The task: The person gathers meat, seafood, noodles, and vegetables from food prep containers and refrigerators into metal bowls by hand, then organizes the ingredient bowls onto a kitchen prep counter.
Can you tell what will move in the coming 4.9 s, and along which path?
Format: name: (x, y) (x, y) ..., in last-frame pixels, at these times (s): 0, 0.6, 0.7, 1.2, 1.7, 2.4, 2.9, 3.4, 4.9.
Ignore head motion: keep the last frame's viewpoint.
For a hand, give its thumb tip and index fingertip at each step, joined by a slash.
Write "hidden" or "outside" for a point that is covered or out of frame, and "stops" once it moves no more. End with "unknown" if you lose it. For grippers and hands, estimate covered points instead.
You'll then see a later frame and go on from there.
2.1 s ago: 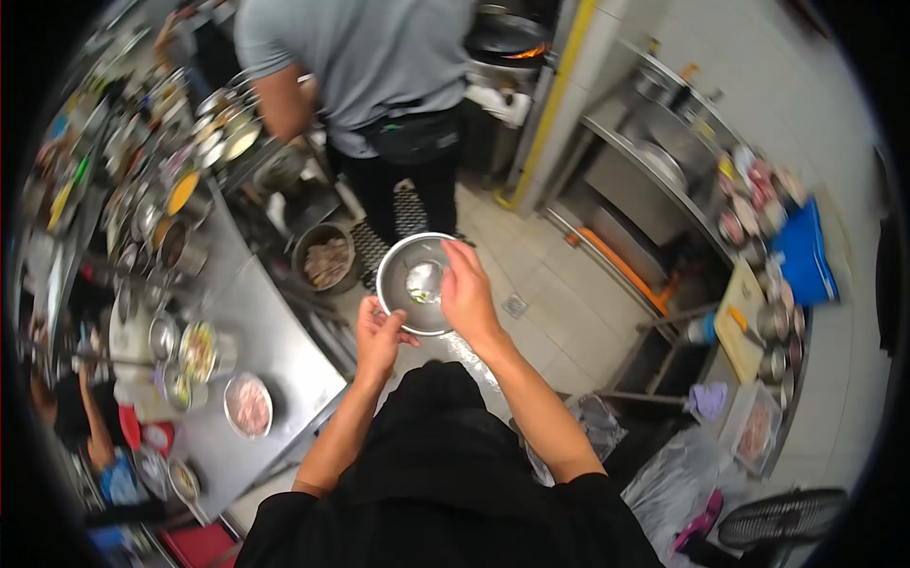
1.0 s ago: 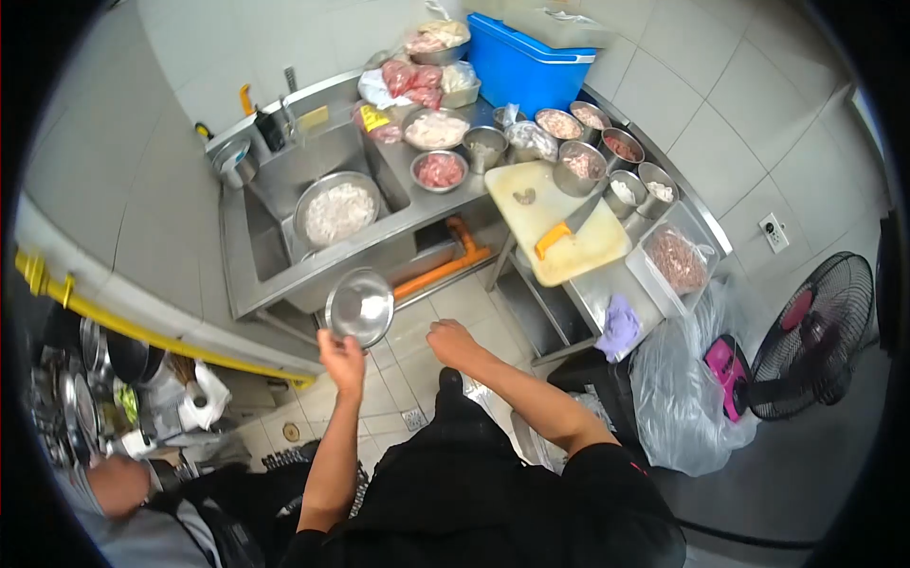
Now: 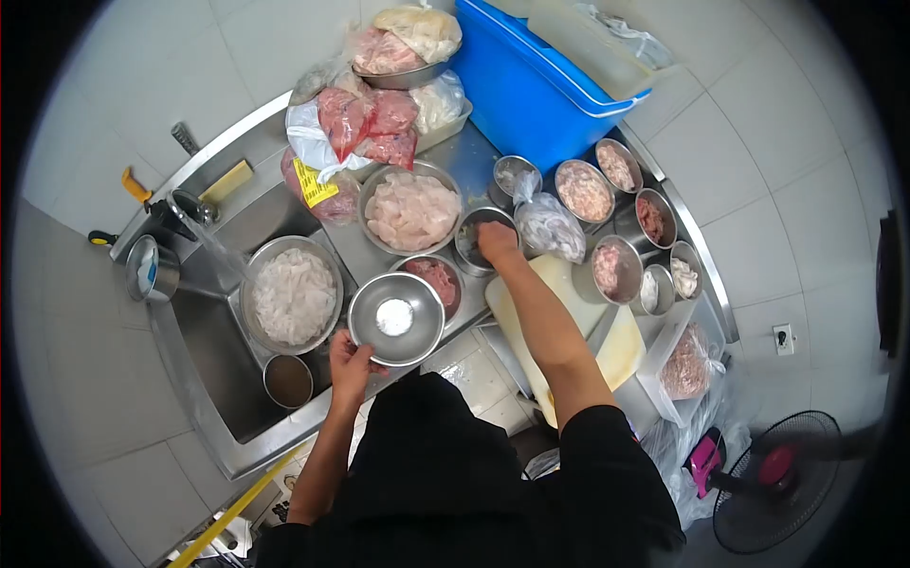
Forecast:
steel mixing bowl: (395, 319) (434, 277) (430, 281) (461, 277) (470, 284) (435, 283) (440, 280) (477, 287) (546, 419)
clear bag of greyish seafood: (549, 227) (549, 227) (549, 227) (549, 227) (549, 227) (545, 214) (547, 216) (559, 219) (594, 275)
raw shrimp: hidden hidden (479, 242) (461, 277) (476, 285) (440, 282) (447, 279) (483, 288) (546, 419)
left hand: (370, 344)/(364, 339) (405, 293)/(401, 284) (401, 298)/(396, 289) (430, 295)/(424, 287) (440, 303)/(437, 291) (407, 310)/(402, 299) (413, 301)/(406, 292) (451, 306)/(444, 294) (512, 421)/(514, 408)
right hand: (484, 232)/(483, 233) (493, 232)/(493, 228) (485, 241)/(485, 239) (500, 239)/(497, 225) (638, 251)/(637, 247) (565, 211)/(562, 195) (561, 222)/(562, 203) (568, 241)/(565, 220) (548, 492)/(563, 477)

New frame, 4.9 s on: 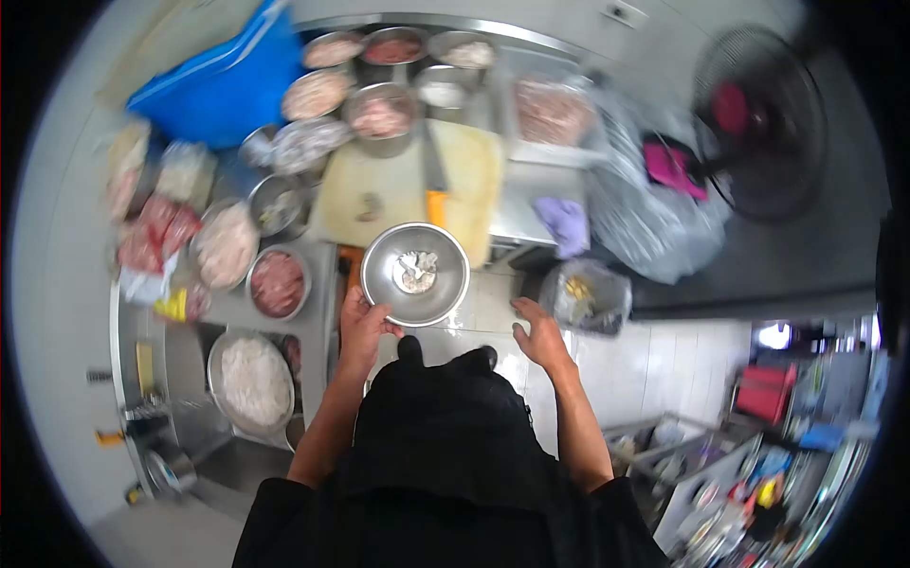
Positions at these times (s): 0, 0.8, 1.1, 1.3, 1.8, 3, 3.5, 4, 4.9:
steel mixing bowl: (415, 274) (682, 364) (702, 359) (725, 358) (742, 349) hidden (695, 509) (698, 396) (686, 336)
grey freezer door: hidden (797, 356) (797, 356) (797, 356) (830, 291) (684, 374) stops
raw shrimp: (415, 274) (681, 367) (702, 361) (725, 359) (742, 350) hidden hidden hidden hidden
golden fried cubes: hidden hidden hidden hidden hidden hidden hidden (674, 280) (686, 339)
left hand: (385, 305)/(378, 293) (673, 364)/(674, 356) (696, 358)/(697, 351) (720, 356)/(719, 351) (741, 358)/(739, 350) (687, 475)/(681, 474) (701, 498)/(698, 504) (704, 406)/(693, 406) (685, 349)/(682, 348)
right hand: (518, 327)/(515, 302) (725, 410)/(731, 399) (787, 364)/(798, 357) (825, 327)/(835, 326) (833, 303)/(837, 291) (725, 327)/(722, 326) (681, 292)/(677, 278) (670, 292)/(668, 282) (731, 370)/(725, 374)

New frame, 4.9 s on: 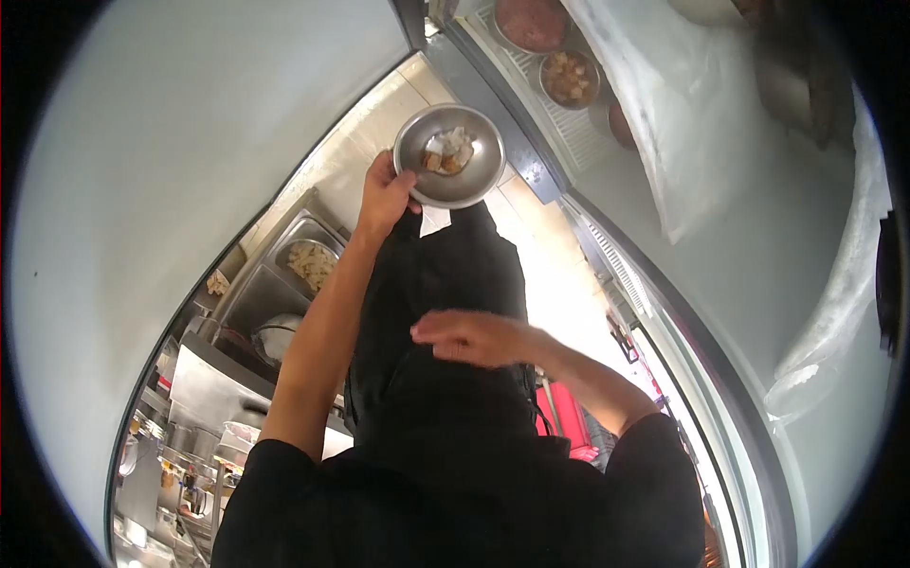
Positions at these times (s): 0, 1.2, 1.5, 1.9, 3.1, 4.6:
steel mixing bowl: (448, 156) (446, 147) (476, 134) (621, 48) (664, 34) (662, 43)
golden fried cubes: (442, 163) (437, 155) (465, 143) (600, 58) hidden hidden
handful of cooked meat strips: hidden hidden hidden (756, 7) (651, 45) (653, 48)
left hand: (414, 173)/(413, 165) (407, 171)/(406, 159) (425, 159)/(424, 145) (564, 50)/(555, 38) (630, 24)/(612, 9) (613, 35)/(604, 23)
right hand: (439, 353)/(420, 340) (528, 34)/(533, 17) outside unknown

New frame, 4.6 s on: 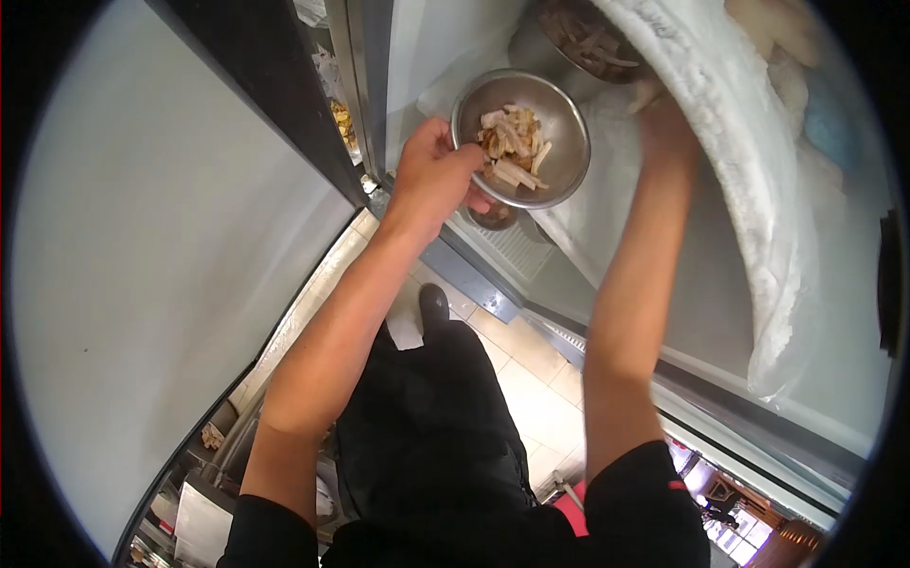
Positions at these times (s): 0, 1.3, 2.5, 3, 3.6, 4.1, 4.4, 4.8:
steel mixing bowl: (520, 138) (509, 161) (478, 198) (338, 331) (330, 353) (318, 483) (367, 566) outside
handful of cooked meat strips: (515, 146) (505, 155) (477, 186) (334, 323) (323, 346) (306, 486) outside outside
pale meat slices: (647, 95) (498, 193) (462, 240) (343, 353) (337, 386) (358, 500) outside outside
left hand: (478, 151)/(472, 144) (463, 180)/(456, 171) (427, 227)/(424, 209) (319, 365)/(311, 352) (303, 388)/(295, 387) (352, 532)/(347, 531) outside outside
right hand: (649, 54)/(652, 58) (672, 60)/(674, 52) (596, 9)/(607, 9) (618, 12)/(619, 21) (340, 328)/(338, 311) unknown

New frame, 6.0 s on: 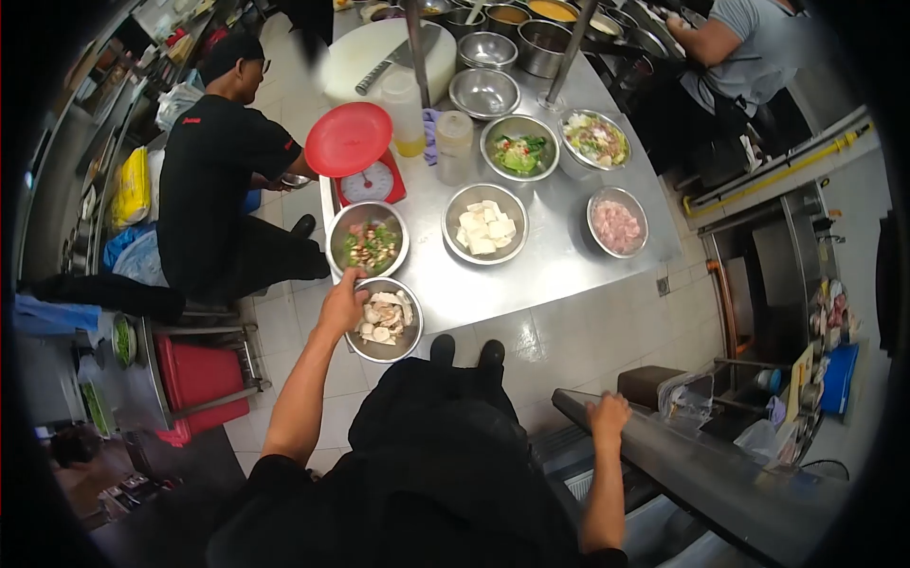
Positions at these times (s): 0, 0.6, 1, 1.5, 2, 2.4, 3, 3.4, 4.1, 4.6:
steel mixing bowl: (382, 319) (410, 314) (404, 321) (408, 315) (438, 284) stops
grey freezer door: (711, 476) (711, 413) stops
handful of cooked meat strips: (384, 311) (409, 308) (403, 315) (408, 309) (438, 278) stops
pale meat slices: (380, 331) (407, 329) (401, 336) (405, 329) (430, 299) hidden hidden hidden hidden hidden
left hand: (365, 293)/(361, 275) (382, 297)/(372, 281) (378, 302)/(368, 285) (383, 293)/(375, 278) (405, 275)/(384, 255) (400, 279)/(363, 266) (341, 254)/(298, 252) (359, 212)/(349, 200) (461, 98)/(456, 89) (520, 69)/(512, 64)
right hand: (591, 405)/(606, 397) (539, 304)/(540, 287) (430, 268)/(429, 245) (500, 338)/(492, 315) (630, 338)/(616, 336) (649, 358)/(639, 352) (716, 409)/(708, 389) (676, 437)/(663, 433) (556, 490)/(559, 488) outside

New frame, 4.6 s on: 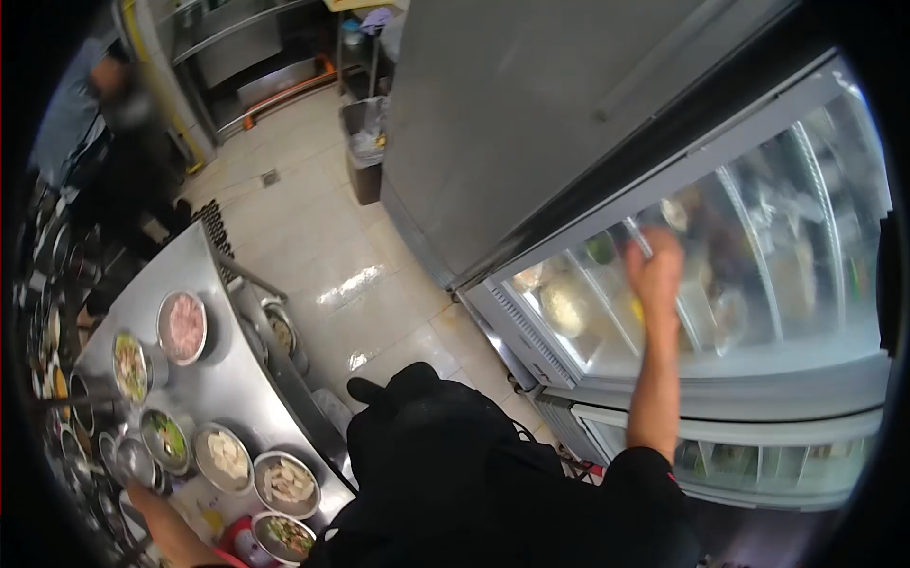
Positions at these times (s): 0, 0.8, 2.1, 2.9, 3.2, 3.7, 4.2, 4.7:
steel mixing bowl: (136, 463) (265, 510) (418, 480) (388, 466) (362, 498) outside stops
glass fridge door: (711, 248) hidden (663, 520) (697, 409) hidden hidden hidden hidden
clear bag of noodles: hidden hidden (623, 405) (591, 338) (568, 349) (518, 372) (449, 399) (233, 541)
left hand: (113, 434)/(113, 439) (284, 517)/(276, 501) (396, 499)/(392, 484) (390, 496)/(377, 485) (372, 524)/(363, 528) outside outside outside
right hand: (636, 247)/(641, 233) (676, 131)/(677, 123) (536, 521)/(555, 502) (585, 343)/(596, 338) (578, 303)/(582, 305) (565, 332)/(560, 335) (477, 440)/(456, 436) outside

